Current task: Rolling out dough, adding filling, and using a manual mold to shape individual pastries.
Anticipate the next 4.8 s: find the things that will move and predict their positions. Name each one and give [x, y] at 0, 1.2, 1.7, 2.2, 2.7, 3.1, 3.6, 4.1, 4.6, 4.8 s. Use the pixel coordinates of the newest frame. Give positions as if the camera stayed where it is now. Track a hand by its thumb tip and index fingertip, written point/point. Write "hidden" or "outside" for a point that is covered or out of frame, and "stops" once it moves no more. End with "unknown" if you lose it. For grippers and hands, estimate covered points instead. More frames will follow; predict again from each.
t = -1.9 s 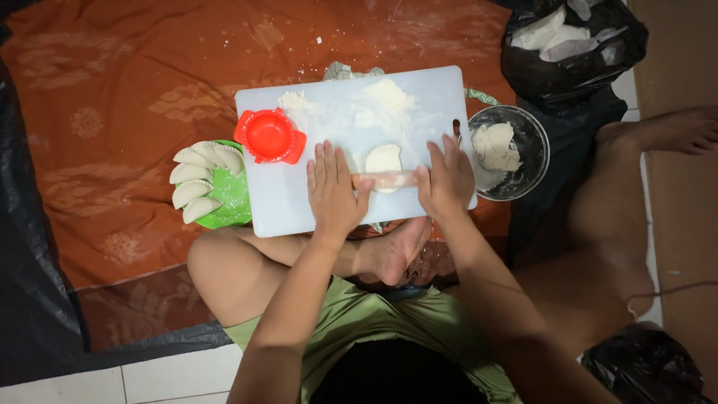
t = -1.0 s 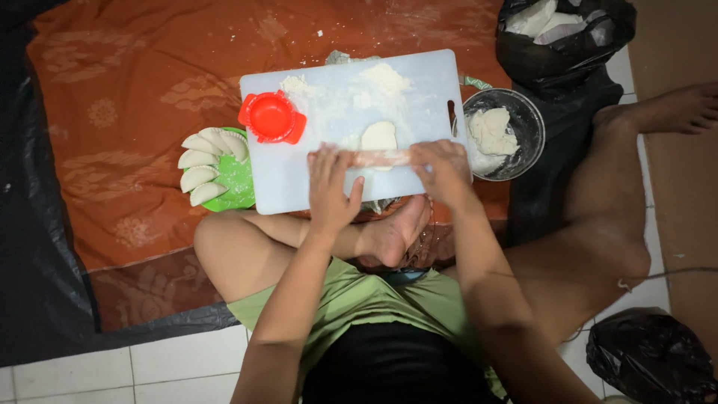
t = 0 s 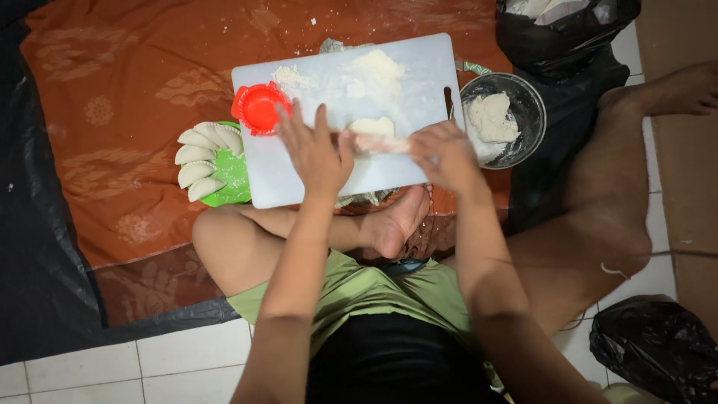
wooden rolling pin: [387, 144] [373, 142] [378, 125] [384, 121] [387, 129] [377, 153] [373, 122] [377, 150] [394, 99] [395, 96]
left hand: [348, 129]/[324, 106] [368, 130]/[335, 98] [363, 111]/[334, 77] [361, 86]/[338, 62] [372, 106]/[348, 80] [371, 175]/[338, 143] [355, 106]/[318, 80] [337, 167]/[309, 148] [373, 154]/[371, 128] [376, 142]/[371, 135]
right hand: [414, 158]/[413, 140] [398, 115]/[405, 95] [399, 92]/[408, 73] [406, 70]/[414, 61] [408, 91]/[419, 70] [400, 149]/[411, 118] [391, 84]/[403, 61] [405, 153]/[409, 137] [422, 124]/[431, 104] [425, 121]/[434, 104]

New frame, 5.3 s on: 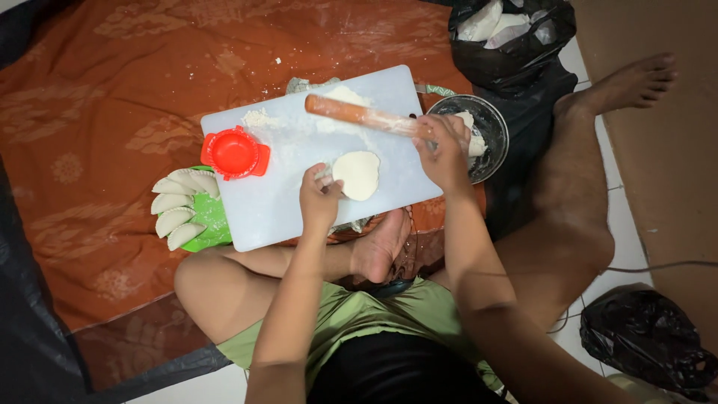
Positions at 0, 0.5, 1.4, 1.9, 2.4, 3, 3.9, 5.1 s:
wooden rolling pin: [384, 121] [375, 153] [357, 140] [360, 142] [363, 175] [373, 179] [374, 138] [356, 164]
flat round dough wrapper: [356, 175] [364, 162] [364, 162] [364, 162] [364, 162] [364, 162] [365, 160] [359, 179]
left hand: [340, 182]/[323, 166] [353, 146]/[331, 126] [338, 112]/[310, 89] [344, 125]/[317, 98] [360, 188]/[324, 157] [363, 196]/[351, 166] [364, 172]/[364, 169] [329, 133]/[308, 115]
right hand: [411, 140]/[416, 121] [402, 158]/[401, 138] [375, 90]/[388, 74] [379, 101]/[397, 85] [389, 161]/[404, 139] [399, 170]/[416, 143] [414, 167]/[418, 146] [372, 133]/[379, 111]

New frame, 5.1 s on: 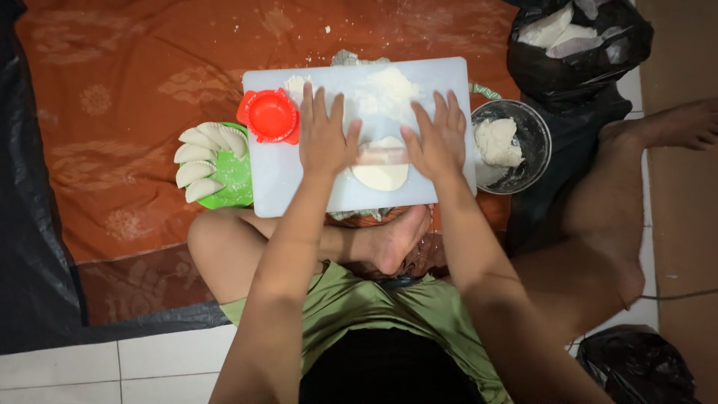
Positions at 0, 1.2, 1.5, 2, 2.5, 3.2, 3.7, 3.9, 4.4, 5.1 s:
wooden rolling pin: [381, 156] [382, 157] [383, 179] [388, 184] [384, 154] [387, 143] [391, 154] [392, 149] [402, 170] [443, 119]
flat round dough wrapper: [381, 166] [381, 166] [381, 166] [381, 166] [381, 166] [381, 166] [381, 166] [381, 166] [381, 166] [394, 159]
left hand: [360, 120]/[341, 98] [363, 135]/[342, 101] [361, 168]/[333, 138] [368, 188]/[335, 156] [364, 128]/[333, 99] [365, 114]/[337, 83] [371, 141]/[337, 113] [372, 133]/[339, 102] [381, 215]/[375, 194] [396, 177]/[394, 173]
right hand: [404, 127]/[414, 106] [396, 144]/[408, 118] [400, 184]/[413, 147] [401, 195]/[415, 157] [398, 124]/[413, 97] [406, 108]/[421, 86] [409, 136]/[423, 111] [410, 124]/[427, 100] [433, 184]/[433, 172] [464, 157]/[478, 138]

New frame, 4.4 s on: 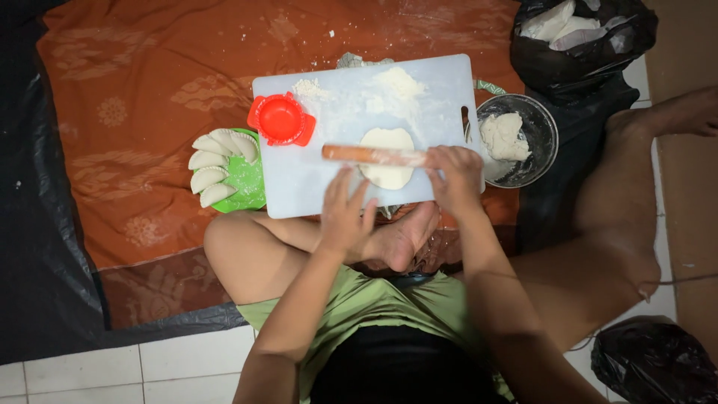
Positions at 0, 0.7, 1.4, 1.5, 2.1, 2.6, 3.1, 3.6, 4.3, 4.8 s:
wooden rolling pin: [396, 157] [434, 105] [394, 173] [397, 169] [394, 171] [390, 149] [391, 147] [394, 167] [393, 152] [389, 139]
left hand: [376, 200]/[369, 179] [390, 164]/[388, 161] [377, 168]/[359, 147] [379, 155]/[360, 132] [375, 170]/[353, 144] [367, 118]/[343, 100] [372, 132]/[345, 103] [380, 178]/[360, 145] [381, 150]/[354, 118] [376, 137]/[354, 104]
right hand: [427, 170]/[426, 158] [456, 141]/[468, 122] [424, 181]/[418, 168] [414, 170]/[417, 146] [419, 165]/[427, 141] [414, 116]/[424, 97] [412, 118]/[420, 98] [416, 174]/[425, 145] [417, 136]/[426, 115] [416, 119]/[422, 98]

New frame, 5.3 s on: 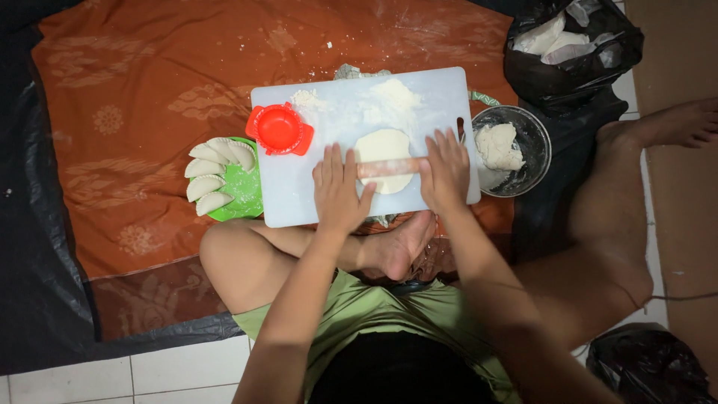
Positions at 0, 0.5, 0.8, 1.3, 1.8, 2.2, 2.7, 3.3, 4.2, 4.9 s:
wooden rolling pin: [388, 168] [388, 145] [388, 150] [389, 156] [385, 165] [386, 139] [385, 170] [381, 154] [382, 166] [424, 109]
left hand: [375, 182]/[351, 152] [370, 135]/[345, 110] [369, 142]/[346, 117] [369, 157]/[347, 131] [371, 188]/[345, 155] [367, 127]/[342, 102] [373, 196]/[345, 163] [367, 171]/[339, 141] [374, 199]/[345, 165] [400, 185]/[412, 167]
right hand: [421, 161]/[426, 139] [410, 119]/[420, 98] [412, 125]/[422, 107] [410, 138]/[420, 117] [413, 164]/[425, 141] [406, 118]/[420, 103] [411, 178]/[422, 151] [404, 153]/[418, 127] [416, 175]/[422, 150] [453, 148]/[463, 130]

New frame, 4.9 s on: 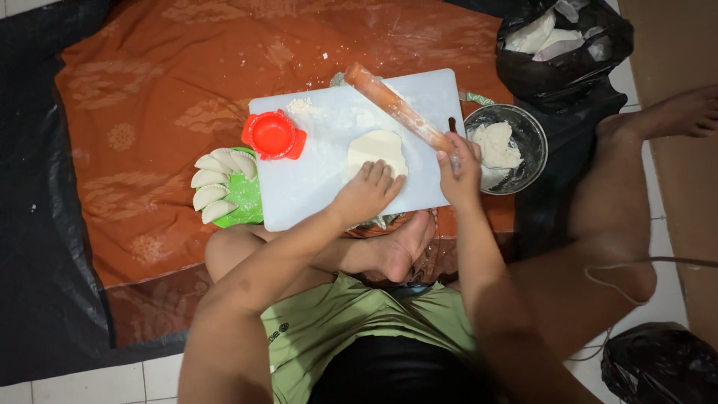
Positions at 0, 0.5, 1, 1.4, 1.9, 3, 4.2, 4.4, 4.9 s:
wooden rolling pin: [408, 117] [468, 87] [450, 87] [378, 161] [378, 158] [383, 112] [389, 87] stops
flat round dough wrapper: [376, 156] [386, 149] [376, 153] [373, 150] [373, 150] [380, 152] [432, 118] [436, 124] [406, 142]
red plastic dumpling mold: [273, 135] [273, 135] [273, 135] [273, 135] [273, 135] [273, 135] [287, 135] [362, 157] [378, 175]
left hand: [391, 192]/[400, 174] [393, 142]/[386, 143] [356, 163]/[344, 151] [358, 156]/[338, 134] [360, 149]/[336, 124] [361, 150]/[352, 146] [305, 143]/[280, 123] [383, 164]/[360, 145] [373, 143]/[362, 132]
right hand: [439, 153]/[447, 135] [466, 139]/[479, 124] [455, 138]/[467, 124] [406, 169]/[406, 150] [408, 149]/[410, 127] [415, 124]/[412, 111] [501, 113]/[448, 92] [492, 115]/[448, 99] [438, 128]/[419, 121]

